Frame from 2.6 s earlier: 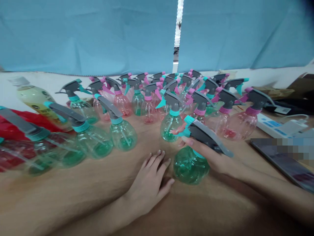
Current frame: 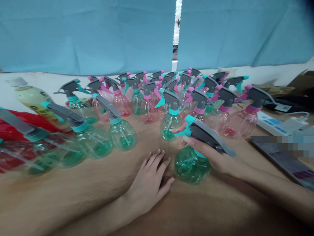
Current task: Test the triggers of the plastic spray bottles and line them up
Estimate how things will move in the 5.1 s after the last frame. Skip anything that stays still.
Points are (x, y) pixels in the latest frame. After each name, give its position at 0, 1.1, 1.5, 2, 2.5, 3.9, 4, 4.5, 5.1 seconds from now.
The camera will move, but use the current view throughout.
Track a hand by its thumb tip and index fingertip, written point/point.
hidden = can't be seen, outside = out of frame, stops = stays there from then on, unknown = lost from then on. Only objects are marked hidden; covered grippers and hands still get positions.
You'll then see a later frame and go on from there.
green spray bottle: (194, 158) (194, 158) (195, 158) (194, 158) (195, 158) (197, 160) (195, 161) (194, 159) (152, 140)
left hand: (171, 179)/(170, 161) (171, 178)/(170, 160) (171, 178)/(170, 161) (171, 178)/(170, 161) (171, 178)/(170, 161) (171, 177)/(169, 160) (171, 176)/(169, 160) (170, 177)/(168, 161) (149, 186)/(151, 169)
right hand: (186, 140)/(176, 135) (185, 139)/(179, 138) (185, 139)/(175, 133) (185, 140)/(175, 131) (184, 141)/(175, 127) (182, 146)/(175, 131) (181, 147)/(175, 131) (194, 170)/(200, 145) (150, 147)/(160, 127)

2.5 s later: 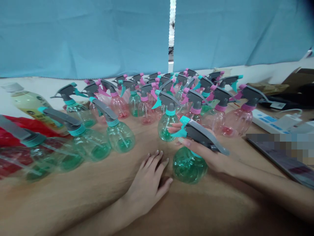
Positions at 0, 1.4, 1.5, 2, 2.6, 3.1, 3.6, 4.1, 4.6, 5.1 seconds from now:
green spray bottle: (191, 159) (192, 160) (191, 161) (191, 159) (150, 141) (144, 129) (144, 125) stops
green spray bottle: (169, 121) (169, 121) (169, 121) (169, 121) (169, 121) (169, 121) (169, 121) (168, 122) (169, 126) (180, 176)
left hand: (170, 179)/(169, 161) (170, 177)/(167, 161) (170, 177)/(167, 160) (169, 178)/(167, 161) (148, 188)/(150, 170) (144, 193)/(148, 174) (150, 183)/(152, 167) (164, 168)/(165, 156) (161, 167)/(163, 155) (180, 193)/(173, 158)
right hand: (180, 142)/(171, 128) (178, 147)/(172, 132) (177, 148)/(171, 132) (191, 171)/(197, 145) (147, 148)/(157, 129) (142, 132)/(148, 117) (166, 134)/(167, 127) (170, 121)/(176, 110) (163, 127)/(171, 116) (170, 190)/(175, 158)

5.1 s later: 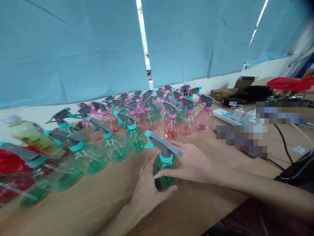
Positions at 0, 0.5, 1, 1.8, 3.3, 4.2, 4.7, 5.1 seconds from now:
green spray bottle: (166, 167) (184, 172) (183, 156) (172, 136) (171, 137) stops
left hand: (170, 183)/(161, 155) (189, 187)/(178, 156) (188, 177)/(176, 149) (167, 165)/(166, 150) (167, 164)/(166, 153) stops
right hand: (157, 173)/(160, 153) (170, 163)/(163, 142) (172, 140)/(170, 139) (164, 125)/(171, 130) (163, 126)/(165, 127) (164, 125)/(174, 128) (164, 127)/(163, 128) (164, 128)/(163, 128)

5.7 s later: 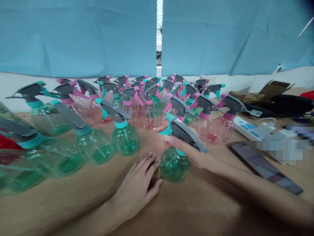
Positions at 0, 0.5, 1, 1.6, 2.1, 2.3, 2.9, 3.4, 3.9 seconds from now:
right hand: (166, 138)/(174, 142) (165, 139)/(174, 143) (166, 137)/(173, 143) (165, 133)/(184, 141) (165, 140)/(167, 142) stops

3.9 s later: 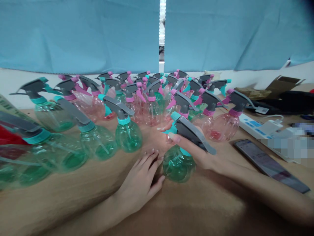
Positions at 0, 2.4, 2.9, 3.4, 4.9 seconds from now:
green spray bottle: (180, 158) (180, 159) (180, 160) (179, 161) (162, 143)
left hand: (163, 177)/(163, 161) (163, 177)/(163, 160) (162, 177)/(163, 159) (162, 177)/(163, 161) (149, 187)/(151, 172)
right hand: (170, 136)/(171, 138) (178, 144)/(176, 141) unknown

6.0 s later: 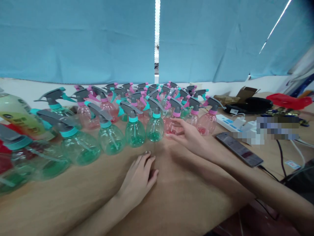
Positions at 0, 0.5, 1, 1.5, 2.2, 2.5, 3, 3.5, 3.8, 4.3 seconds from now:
pink spray bottle: (174, 123) (174, 123) (178, 121) (188, 151) (201, 153) (201, 137) (187, 130) (186, 123) (186, 126) (185, 127)
left hand: (155, 169)/(156, 160) (167, 159)/(168, 151) (169, 158)/(171, 149) (186, 169)/(176, 142) (195, 175)/(187, 146) (177, 167)/(174, 151) (170, 165)/(169, 150) stops
right hand: (169, 134)/(169, 121) (179, 123)/(181, 113) (171, 123)/(178, 123) (180, 152)/(185, 142) (187, 140)/(182, 138) (185, 125)/(182, 128) (176, 122)/(173, 123) (175, 120)/(174, 127) (175, 122)/(174, 125) (174, 123)/(175, 125)

